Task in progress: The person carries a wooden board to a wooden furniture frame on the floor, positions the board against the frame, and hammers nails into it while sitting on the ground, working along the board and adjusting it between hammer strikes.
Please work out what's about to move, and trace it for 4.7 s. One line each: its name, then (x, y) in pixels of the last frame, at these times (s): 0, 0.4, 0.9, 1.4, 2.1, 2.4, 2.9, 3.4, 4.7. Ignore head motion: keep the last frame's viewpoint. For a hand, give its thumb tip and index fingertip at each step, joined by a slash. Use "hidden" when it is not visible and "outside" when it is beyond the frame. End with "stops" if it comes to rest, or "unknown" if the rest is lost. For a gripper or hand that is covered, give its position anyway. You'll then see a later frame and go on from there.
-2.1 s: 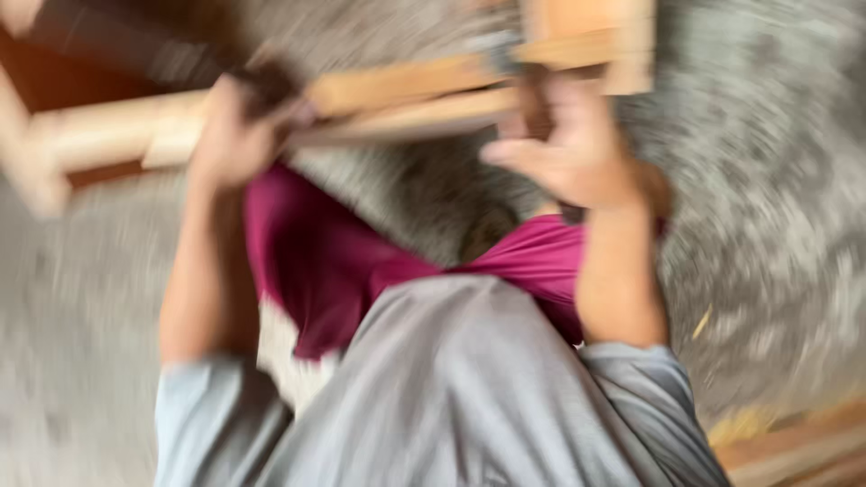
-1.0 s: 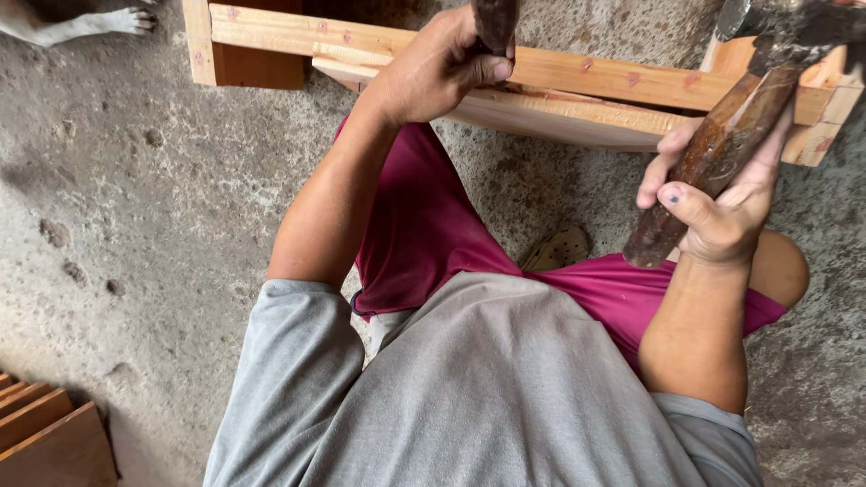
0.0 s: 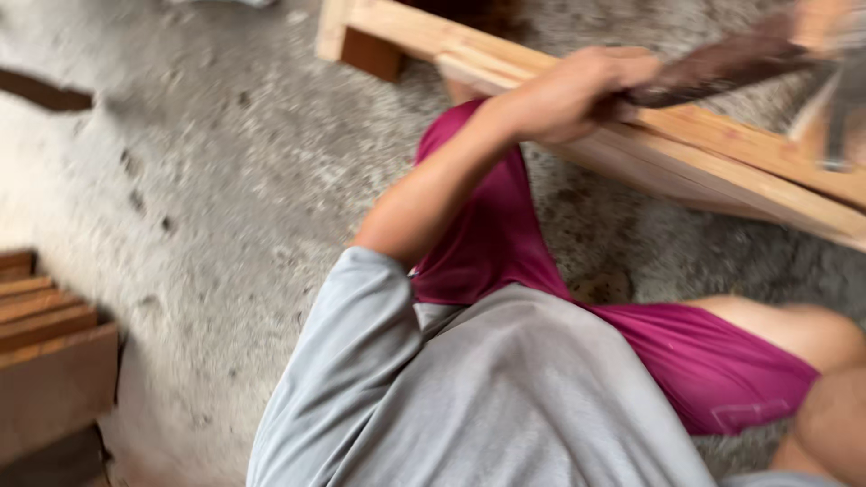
claw hammer with wooden handle: (842, 101) (827, 293) (863, 194) outside outside outside outside outside outside
chisel with dark wooden handle: (704, 74) (607, 16) (655, 60) (669, 72) (676, 88) (632, 70) (619, 82) (636, 88) (618, 83)
left hand: (628, 108)/(651, 86) (638, 82)/(636, 67) (639, 109)/(653, 79) (641, 121)/(654, 92) (637, 126)/(660, 103) (630, 107)/(633, 93) (625, 106)/(614, 93) (618, 115)/(602, 98) (611, 110)/(599, 99)
right hand: (785, 198)/outside (771, 236)/(862, 175) (785, 232)/(860, 172) outside outside outside outside outside outside

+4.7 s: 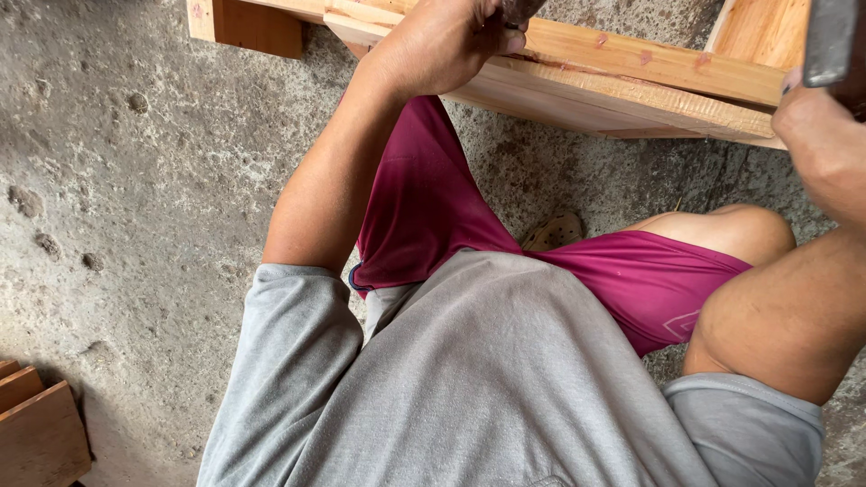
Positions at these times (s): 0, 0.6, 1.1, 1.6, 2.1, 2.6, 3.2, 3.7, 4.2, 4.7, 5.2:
claw hammer with wooden handle: (839, 47) (778, 28) (836, 38) (791, 32) (847, 69) (846, 194) (816, 32) (843, 65) (786, 29) (836, 208) (842, 64)
chisel with dark wooden handle: (521, 11) (541, 11) (532, 9) (527, 19) (590, 12) (559, 11) (588, 18) (525, 5) (539, 14) (525, 2) (518, 4)
left hand: (520, 43)/(505, 32) (523, 47)/(526, 35) (515, 36)/(515, 22) (513, 44)/(507, 26) (528, 40)/(539, 23) (523, 41)/(527, 21) (527, 40)/(538, 25) (515, 30)/(510, 16) (511, 48)/(510, 28) (515, 32)/(517, 17) (512, 32)/(503, 18)
right hand: (792, 91)/(772, 80) (788, 77)/(766, 72) (809, 73)/(786, 74) (775, 77)/(756, 81) (823, 77)/(801, 88) (832, 73)/(816, 90) (781, 69)/(767, 59) (815, 98)/(805, 92) (790, 79)/(780, 71) (794, 76)/(786, 68) (787, 70)/(780, 62)

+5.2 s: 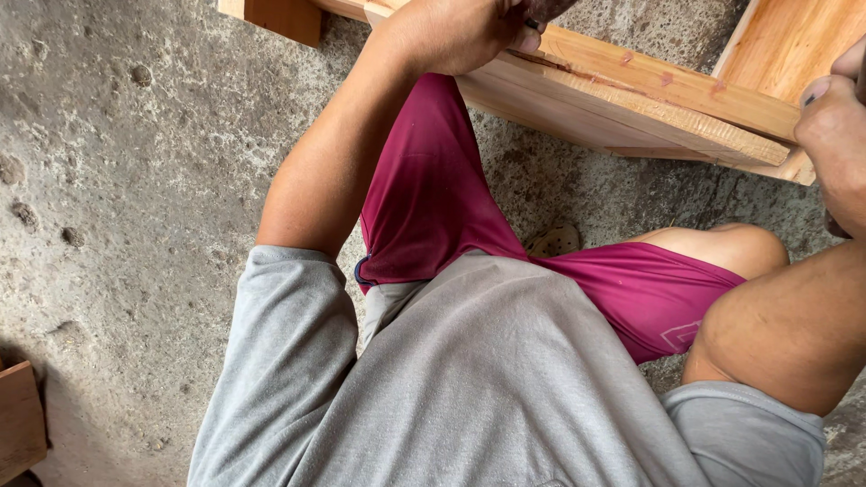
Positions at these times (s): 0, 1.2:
claw hammer with wooden handle: (858, 95) (832, 92)
chisel with dark wooden handle: (545, 9) (527, 24)
right hand: (805, 96)/(797, 88) (786, 125)/(776, 123)

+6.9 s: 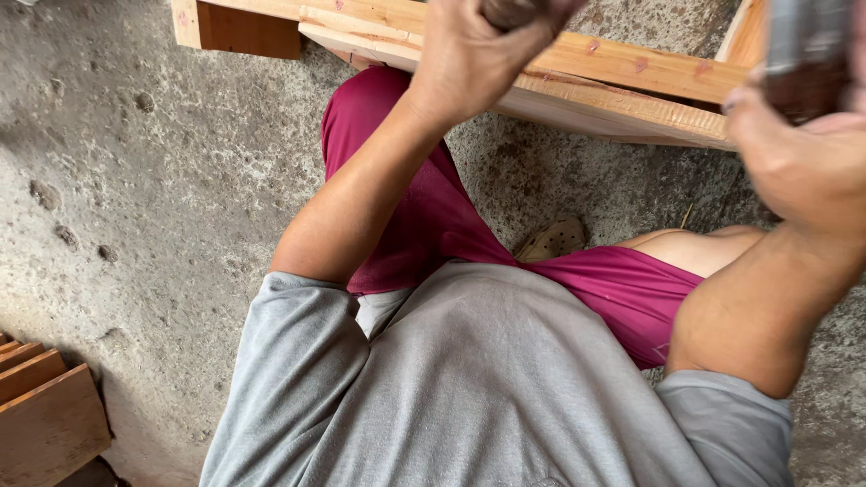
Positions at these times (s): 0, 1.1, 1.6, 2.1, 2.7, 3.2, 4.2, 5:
claw hammer with wooden handle: (809, 61) (761, 49) (740, 2) outside (784, 3) (776, 17) outside outside
chisel with dark wooden handle: (511, 14) (465, 38) outside outside outside outside outside outside
left hand: (554, 17)/(550, 9) outside/(461, 14) (544, 12)/outside outside outside outside outside outside
right hand: (734, 112)/(790, 23) (721, 91)/(763, 11) (671, 88)/outside outside (754, 70)/outside (756, 71)/outside (730, 52)/outside (735, 58)/outside

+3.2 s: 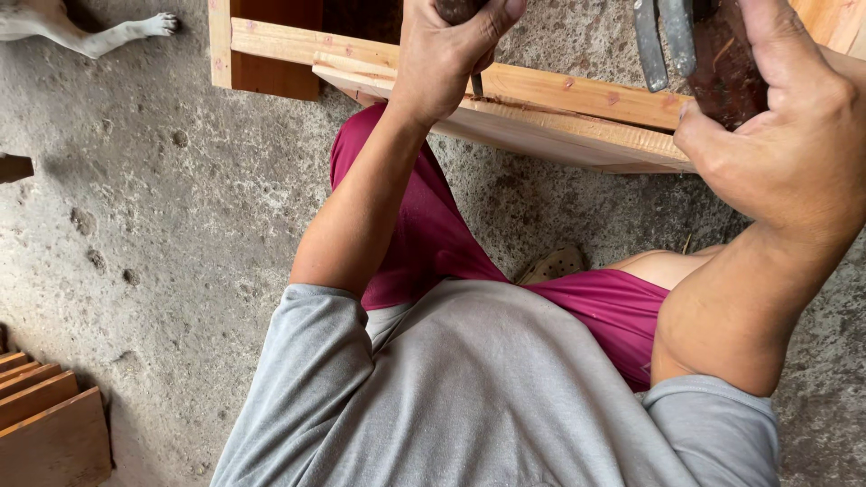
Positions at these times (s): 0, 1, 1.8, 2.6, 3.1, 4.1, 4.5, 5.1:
claw hammer with wooden handle: (706, 57) outside (678, 21) (703, 70) (660, 69) (669, 70) (680, 65) (606, 76)
chisel with dark wooden handle: (463, 19) outside (399, 2) (429, 41) (469, 47) (391, 28) (430, 34) (408, 44)
left hand: (516, 1)/(504, 35) (502, 23)/(494, 4) (476, 14)/outside (482, 23)/(481, 47) (530, 58)/(518, 43) (469, 30)/(463, 37) (499, 38)/(496, 37) (477, 53)/(468, 60)
right hand: (701, 102)/outside (676, 87)/outside (686, 93)/outside (703, 103)/(717, 22) (671, 85)/(661, 17) (722, 119)/(723, 26) (700, 97)/(706, 7) (675, 123)/(682, 14)

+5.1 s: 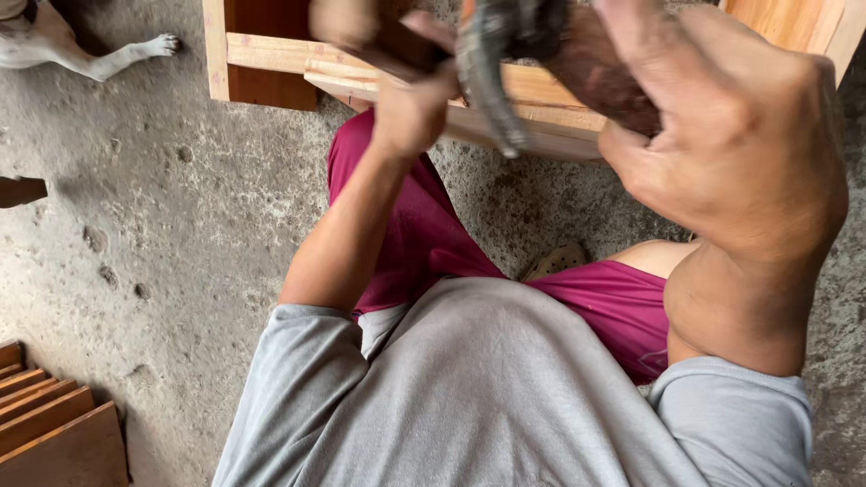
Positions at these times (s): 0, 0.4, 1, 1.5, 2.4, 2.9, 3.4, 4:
claw hammer with wooden handle: (568, 61) (640, 57) (664, 69) (602, 94) (671, 68) (665, 60) (705, 50) (687, 45)
chisel with dark wooden handle: (392, 47) (382, 44) (411, 55) (472, 72) (427, 51) (465, 78) (448, 79) (425, 80)
left hand: (458, 52)/(450, 59) (455, 42)/(448, 63) (473, 46)/(472, 61) (522, 83)/(506, 69) (478, 33)/(471, 60) (488, 32)/(479, 55) unknown
right hand: (640, 103)/outside (684, 94)/(672, 20) (665, 101)/(654, 16) (658, 124)/(627, 33) (694, 92)/(681, 65) (675, 73)/(678, 74) (691, 70)/(690, 69) (688, 72)/(679, 64)

